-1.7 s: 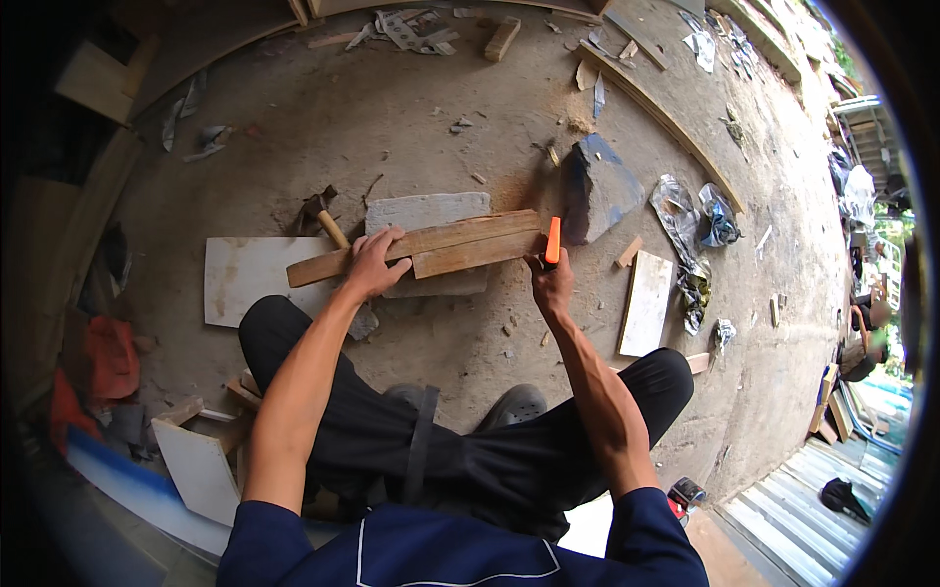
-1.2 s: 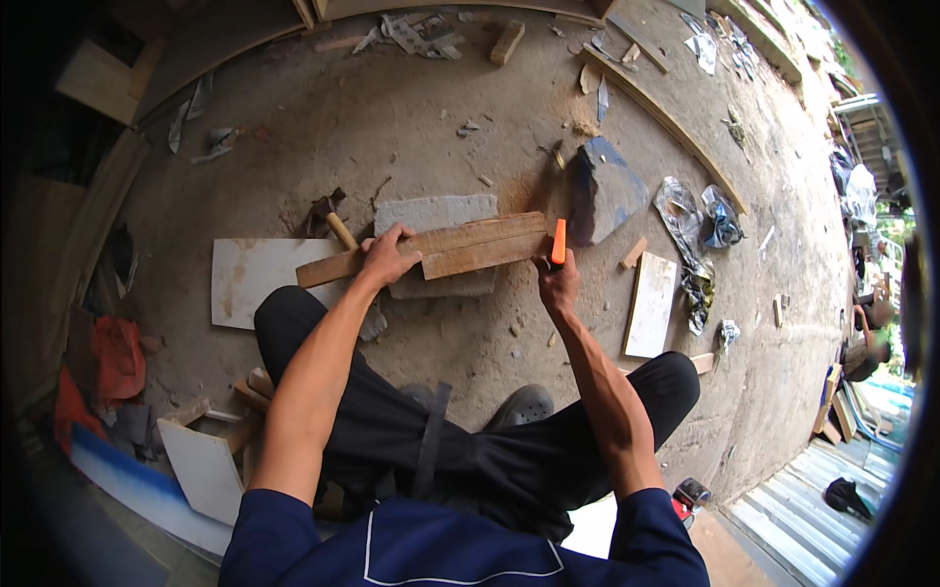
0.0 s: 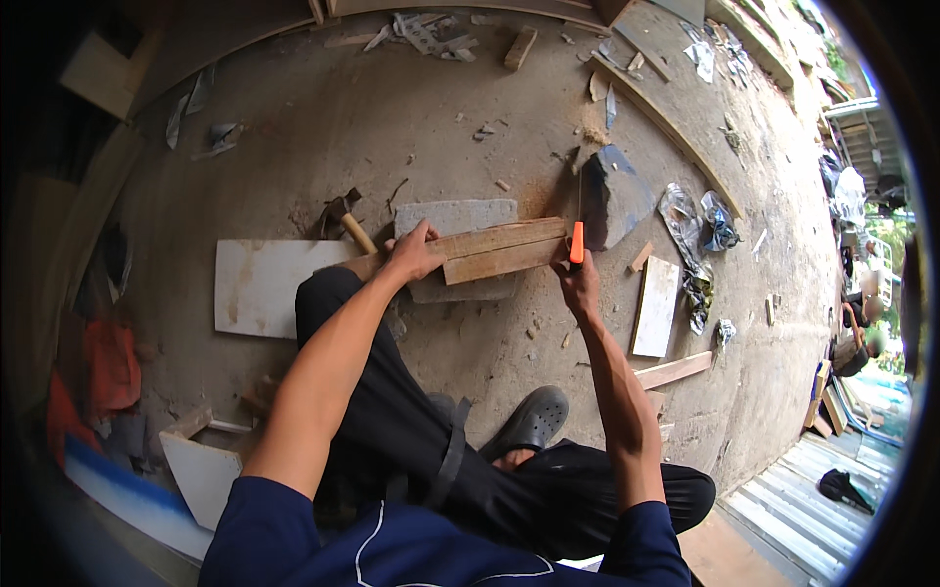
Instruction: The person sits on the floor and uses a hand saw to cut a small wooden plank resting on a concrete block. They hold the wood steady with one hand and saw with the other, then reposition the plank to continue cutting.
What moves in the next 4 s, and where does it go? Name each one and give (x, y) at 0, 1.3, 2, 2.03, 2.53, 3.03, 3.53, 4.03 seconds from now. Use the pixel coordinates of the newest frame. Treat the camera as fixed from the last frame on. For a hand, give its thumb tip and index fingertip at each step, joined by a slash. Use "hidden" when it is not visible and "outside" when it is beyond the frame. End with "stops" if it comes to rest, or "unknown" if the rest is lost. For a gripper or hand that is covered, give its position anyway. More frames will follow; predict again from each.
hand saw with orange handle: (577, 229) (639, 328) (485, 289) (473, 286) (464, 288) (456, 279) (489, 340) (595, 300)
short rough wooden piece: (504, 261) (541, 353) stops
left hand: (442, 260)/(432, 236) (442, 262)/(435, 235) (442, 258)/(425, 237) (437, 256)/(421, 237) (439, 254)/(433, 241) (428, 244)/(419, 241) (439, 253)/(421, 236) (440, 265)/(427, 231)
right hand: (554, 261)/(572, 250) (630, 358)/(643, 356) (479, 326)/(490, 328) (472, 326)/(484, 327) (468, 327)/(475, 325) (456, 322)/(463, 315) (491, 379)/(496, 376) (593, 344)/(592, 355)

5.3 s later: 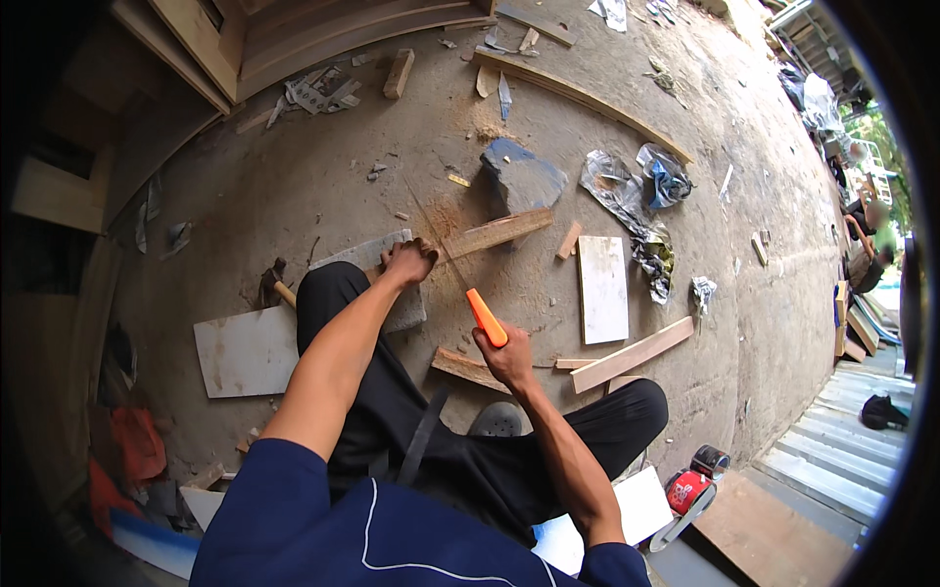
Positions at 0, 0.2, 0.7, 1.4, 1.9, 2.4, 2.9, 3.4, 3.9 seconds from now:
hand saw with orange handle: (473, 295) (471, 299) (469, 301) (468, 311) (471, 309) (496, 333) (494, 334) (479, 296) (462, 301)
right hand: (479, 332)/(485, 331) (473, 339)/(480, 337) (470, 340)/(478, 338) (468, 349)/(474, 350) (474, 349)/(479, 349) (499, 373)/(504, 375) (493, 375)/(497, 377) (479, 335)/(484, 336) (463, 336)/(466, 333)

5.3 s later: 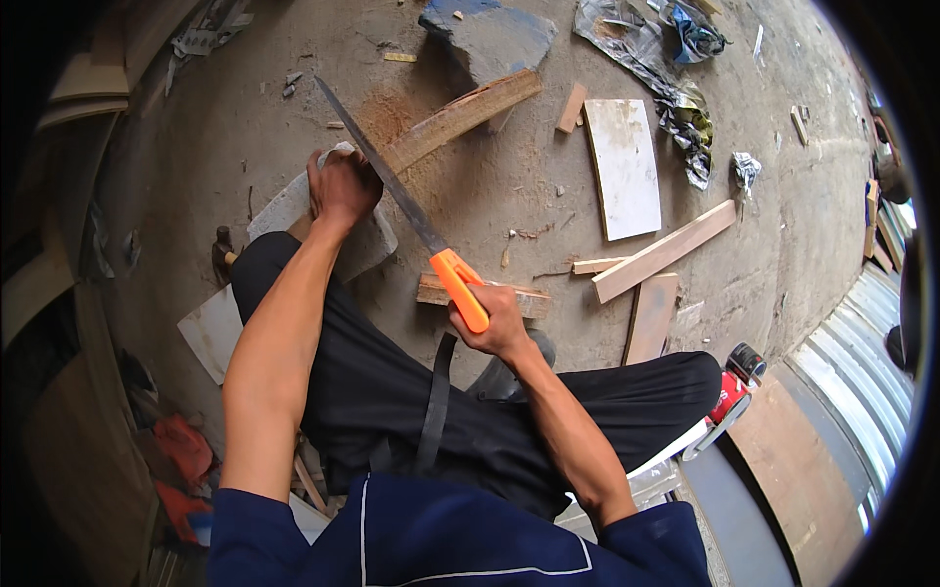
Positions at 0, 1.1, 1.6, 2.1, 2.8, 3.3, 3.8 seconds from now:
hand saw with orange handle: (444, 255) (438, 224) (493, 276) (494, 274) (427, 198) (401, 165) (417, 187)
left hand: (368, 170)/(365, 165) (382, 161)/(378, 161) (389, 158)/(370, 161) stops
right hand: (451, 314)/(454, 297) (451, 275)/(457, 272) (500, 324)/(506, 324) (500, 326)/(508, 325) (441, 256)/(448, 254) (417, 218)/(430, 220) (432, 240)/(441, 241)

